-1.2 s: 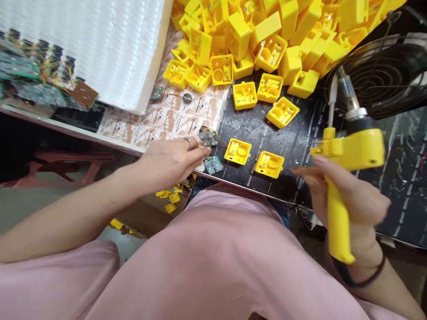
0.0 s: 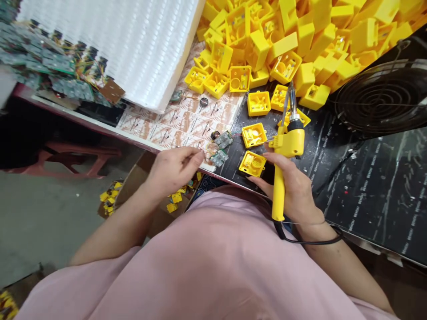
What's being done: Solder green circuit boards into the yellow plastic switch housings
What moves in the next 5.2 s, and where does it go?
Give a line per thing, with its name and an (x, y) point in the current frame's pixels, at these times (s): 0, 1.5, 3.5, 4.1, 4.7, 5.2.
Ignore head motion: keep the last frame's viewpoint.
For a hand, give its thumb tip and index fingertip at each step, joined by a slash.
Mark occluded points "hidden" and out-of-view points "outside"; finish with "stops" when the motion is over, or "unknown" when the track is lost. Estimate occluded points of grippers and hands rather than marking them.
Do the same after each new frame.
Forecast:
yellow soldering gun: (286, 151) (330, 204) (316, 216) (309, 222) (327, 208) (328, 200)
right hand: (251, 176)/(261, 154) (320, 202)/(350, 179) (297, 210)/(306, 209) (293, 219)/(303, 224) (321, 217)/(319, 217) unknown

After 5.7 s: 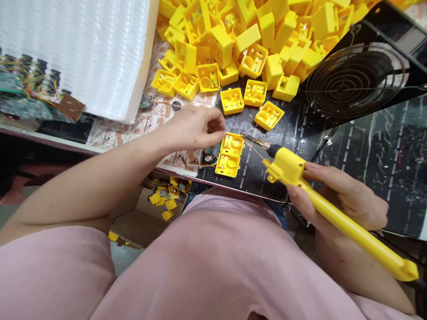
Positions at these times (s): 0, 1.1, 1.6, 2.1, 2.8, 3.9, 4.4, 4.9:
yellow soldering gun: (304, 184) (315, 173) (295, 104) (283, 118) (263, 104) (260, 111) (279, 136) (307, 174)
yellow switch housing: (269, 116) (269, 116) (268, 117) (265, 131) (230, 128) (244, 129) stops
left hand: (221, 133)/(221, 132) (220, 138)/(218, 140) (221, 138)/(220, 139) (225, 141)/(234, 138) (174, 107)/(174, 106) (209, 126)/(212, 128) (225, 129)/(226, 132) (225, 130)/(226, 131)
right hand: (282, 183)/(299, 170) (285, 182)/(302, 159) (264, 125)/(274, 113) (263, 142)/(266, 125) (248, 134)/(247, 118) (243, 129)/(243, 117) unknown

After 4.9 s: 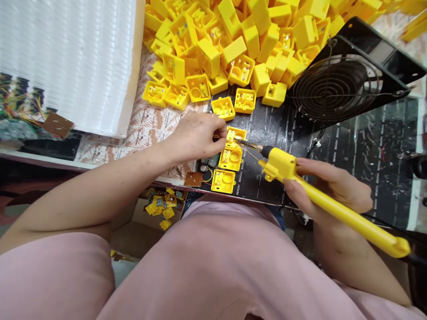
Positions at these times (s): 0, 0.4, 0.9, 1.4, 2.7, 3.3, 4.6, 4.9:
yellow soldering gun: (299, 180) (285, 177) (295, 174) (306, 170) (285, 171) (301, 172) (333, 164) (282, 102)
yellow switch housing: (223, 181) (223, 181) (223, 181) (223, 181) (223, 181) (223, 181) (169, 200) hidden
yellow switch housing: (235, 139) (235, 139) (235, 139) (235, 139) (235, 139) (235, 139) (164, 170) hidden
left hand: (218, 139)/(220, 139) (218, 141)/(220, 142) (218, 139)/(219, 141) (203, 105)/(204, 110) (221, 133)/(221, 135) (221, 134)/(220, 136) (162, 184)/(165, 179) unknown
right hand: (279, 179)/(292, 164) (265, 174)/(275, 182) unknown

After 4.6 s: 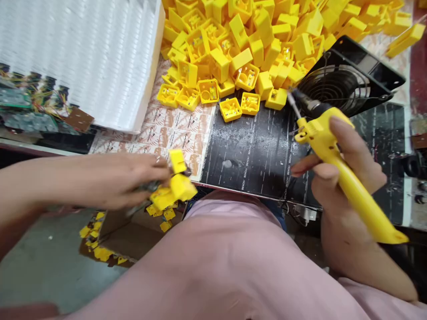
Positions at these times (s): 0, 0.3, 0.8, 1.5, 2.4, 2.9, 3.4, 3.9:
yellow soldering gun: (332, 151) (285, 103) (283, 148) (265, 133) (262, 152) (279, 152) (312, 173) (327, 182)
yellow switch housing: (230, 109) (230, 109) (223, 153) (235, 172) stops
yellow switch housing: (250, 103) (250, 103) (254, 148) (244, 145) (239, 153) stops
yellow switch housing: (209, 91) (209, 91) (209, 91) (212, 91) (237, 134) stops
green and brown circuit board: (79, 119) (79, 119) (79, 119) (79, 119) (79, 119) (70, 115) hidden hidden
right hand: (322, 177)/(337, 124) (258, 124)/(260, 114) (268, 162)/(261, 154) (249, 156)/(247, 139) (238, 186)/(245, 157) (252, 169)/(259, 155) (296, 186)/(324, 140) (316, 174)/(333, 154)

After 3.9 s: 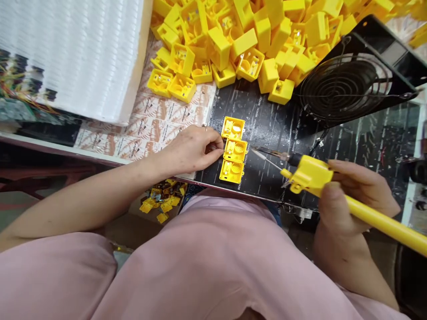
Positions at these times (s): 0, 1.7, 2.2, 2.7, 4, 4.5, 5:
yellow soldering gun: (330, 189) (298, 193) (288, 196) (302, 191) hidden hidden (335, 174)
green and brown circuit board: hidden hidden hidden hidden hidden (31, 110) (143, 103)
left hand: (219, 149)/(218, 151) (224, 148)/(220, 153) (223, 147)/(219, 151) (222, 146)/(216, 151) (215, 137)/(214, 134) (24, 73)/(48, 97) (142, 55)/(141, 67)
right hand: (319, 180)/(340, 160) (277, 191)/(288, 191) (272, 195)/(285, 201) (278, 188)/(291, 187) unknown

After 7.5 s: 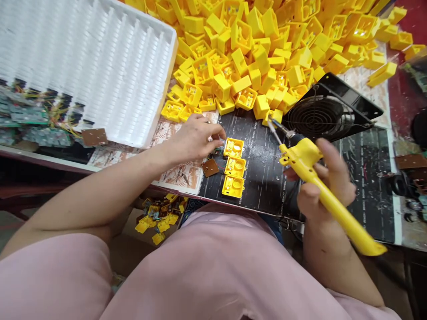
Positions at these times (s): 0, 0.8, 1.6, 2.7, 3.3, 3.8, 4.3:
yellow soldering gun: (312, 176) (283, 176) (292, 175) (294, 164) (254, 145) (259, 144) hidden
left hand: (219, 139)/(219, 140) (222, 149)/(220, 152) (224, 142)/(222, 142) (229, 146)/(226, 148) (234, 152)/(234, 155) (231, 146)/(229, 148) (223, 141)/(222, 143)
right hand: (302, 186)/(312, 146) (263, 178)/(277, 177) (279, 174)/(299, 155) (280, 172)/(284, 144) (242, 152)/(234, 143) (241, 152)/(240, 147) unknown

